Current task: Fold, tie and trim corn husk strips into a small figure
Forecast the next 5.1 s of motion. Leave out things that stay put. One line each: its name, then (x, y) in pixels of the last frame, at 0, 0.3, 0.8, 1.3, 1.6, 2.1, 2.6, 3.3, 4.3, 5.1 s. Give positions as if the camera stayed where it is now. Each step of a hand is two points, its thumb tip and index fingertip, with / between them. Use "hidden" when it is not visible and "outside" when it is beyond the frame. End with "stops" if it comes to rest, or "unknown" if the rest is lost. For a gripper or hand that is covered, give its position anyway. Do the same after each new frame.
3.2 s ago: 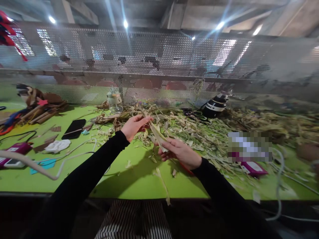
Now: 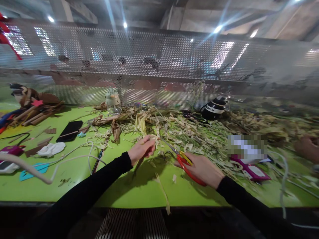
pale corn husk strip bundle: (153, 140) (149, 135) (154, 137) (158, 140) (158, 139) (155, 135) (158, 134) (159, 136) (157, 139) (162, 142)
red and yellow handled scissors: (182, 160) (180, 154) (191, 156) stops
left hand: (155, 139)/(157, 142) (151, 130)/(153, 128) (153, 136)/(153, 138) (161, 148)/(157, 149) (159, 148)/(157, 148) (156, 142)/(154, 144) (162, 142)/(156, 147) (158, 141)/(154, 144) (157, 141)/(153, 142) (162, 152)/(159, 152)
right hand: (177, 161)/(184, 163) (174, 151)/(175, 147) (157, 138)/(159, 144) (160, 140)/(163, 137) (160, 141)/(162, 139) (158, 144)/(155, 143) (160, 141)/(161, 143) (161, 139)/(161, 139) (159, 145)/(158, 146) (161, 145)/(157, 143)

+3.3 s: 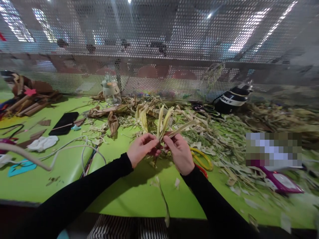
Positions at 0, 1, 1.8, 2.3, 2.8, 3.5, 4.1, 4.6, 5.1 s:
pale corn husk strip bundle: (161, 133) (159, 136) (165, 140) (164, 135) (167, 140) (160, 135) (162, 137) (160, 138) (158, 138)
left hand: (160, 139)/(156, 142) (159, 139)/(154, 140) (164, 153)/(161, 152) (163, 148)/(159, 145) (157, 151)/(161, 148) (161, 139)/(157, 139) (163, 142)/(160, 141) (162, 145)/(156, 143) (163, 143)/(157, 142)
right hand: (163, 137)/(164, 137) (161, 144)/(160, 145) (163, 145)/(159, 141) (162, 142)/(162, 141) (166, 141)/(164, 141) (163, 138)/(161, 139) (163, 138)/(160, 138) (160, 140)/(156, 142) (165, 136)/(162, 136)

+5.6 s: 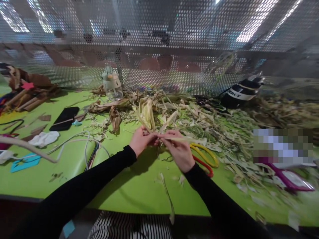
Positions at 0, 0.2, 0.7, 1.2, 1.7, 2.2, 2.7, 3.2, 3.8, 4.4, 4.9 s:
pale corn husk strip bundle: (158, 131) (157, 131) (158, 135) (163, 138) (165, 137) (164, 137) (167, 133) (163, 136) (169, 140) (161, 134) (158, 135)
left hand: (159, 134)/(151, 133) (160, 136)/(152, 134) (161, 144)/(165, 140) (164, 145)/(164, 140) (165, 140)/(158, 137) (165, 143)/(162, 141) (167, 145)/(163, 144) (161, 138)/(159, 136) (166, 152)/(166, 138) (159, 135)/(158, 135) (158, 137)/(155, 134)
right hand: (161, 142)/(158, 139) (162, 140)/(157, 141) (163, 142)/(160, 142) (164, 141)/(166, 140) (165, 139)/(166, 139) (168, 134)/(170, 136) (163, 140)/(162, 141) (164, 146)/(157, 144) (162, 143)/(162, 143) (166, 144)/(163, 143) (166, 147)/(164, 149)

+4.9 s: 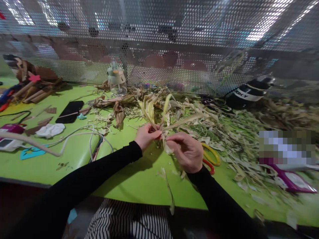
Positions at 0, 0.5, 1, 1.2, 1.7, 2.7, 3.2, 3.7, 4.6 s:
pale corn husk strip bundle: (162, 129) (159, 127) (162, 128) (162, 131) (163, 129) (164, 131) (165, 129) (159, 129) (170, 126)
left hand: (162, 132)/(159, 128) (161, 129)/(157, 128) (171, 141)/(168, 138) (168, 136)/(164, 134) (167, 137)/(165, 136) (163, 132)/(159, 128) (170, 140)/(159, 133) (162, 130)/(158, 126) (170, 137)/(164, 135)
right hand: (171, 141)/(168, 143) (159, 143)/(158, 144) (160, 135)/(158, 131) (161, 139)/(164, 141) (160, 137)/(160, 129) (170, 127)/(170, 132) (165, 132)/(161, 129) (161, 142)/(155, 140) (176, 126)/(174, 127)

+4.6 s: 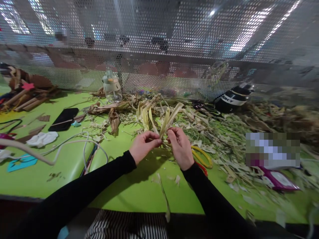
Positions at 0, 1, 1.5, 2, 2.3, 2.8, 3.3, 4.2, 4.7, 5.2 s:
pale corn husk strip bundle: (162, 131) (159, 135) (157, 134) (159, 136) (163, 141) (167, 147) (156, 137) (159, 132) (162, 134) (164, 134)
left hand: (163, 141)/(158, 140) (160, 139)/(153, 137) (161, 144)/(157, 140) (162, 140)/(160, 141) (165, 152)/(166, 151) (170, 154)/(168, 156) (164, 141)/(160, 140) (161, 143)/(158, 138) (159, 141)/(156, 139) (159, 145)/(158, 141)
right hand: (168, 131)/(167, 132) (161, 140)/(160, 139) (159, 141)/(156, 141) (162, 139)/(163, 140) (163, 137)/(159, 140) (179, 129)/(171, 131) (162, 142)/(158, 142) (161, 142)/(158, 136) (161, 142)/(159, 135) (162, 144)/(160, 144)

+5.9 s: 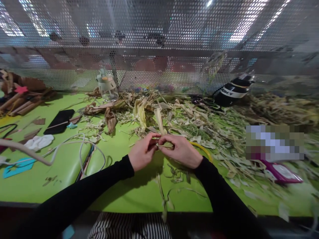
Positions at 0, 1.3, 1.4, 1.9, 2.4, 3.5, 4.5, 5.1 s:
pale corn husk strip bundle: (161, 131) (161, 131) (157, 131) (155, 125) (149, 128) (165, 145) (152, 146) (154, 139)
left hand: (160, 147)/(162, 137) (159, 144)/(158, 135) (158, 144)/(158, 135) (158, 137)/(153, 125) (152, 129)/(152, 121) (165, 147)/(165, 144) unknown
right hand: (161, 147)/(160, 147) (161, 139)/(159, 141) (159, 141)/(157, 141) (154, 141)/(154, 149) (147, 149)/(156, 157) (167, 130)/(164, 136) (156, 146)/(151, 147) (164, 137)/(168, 144)

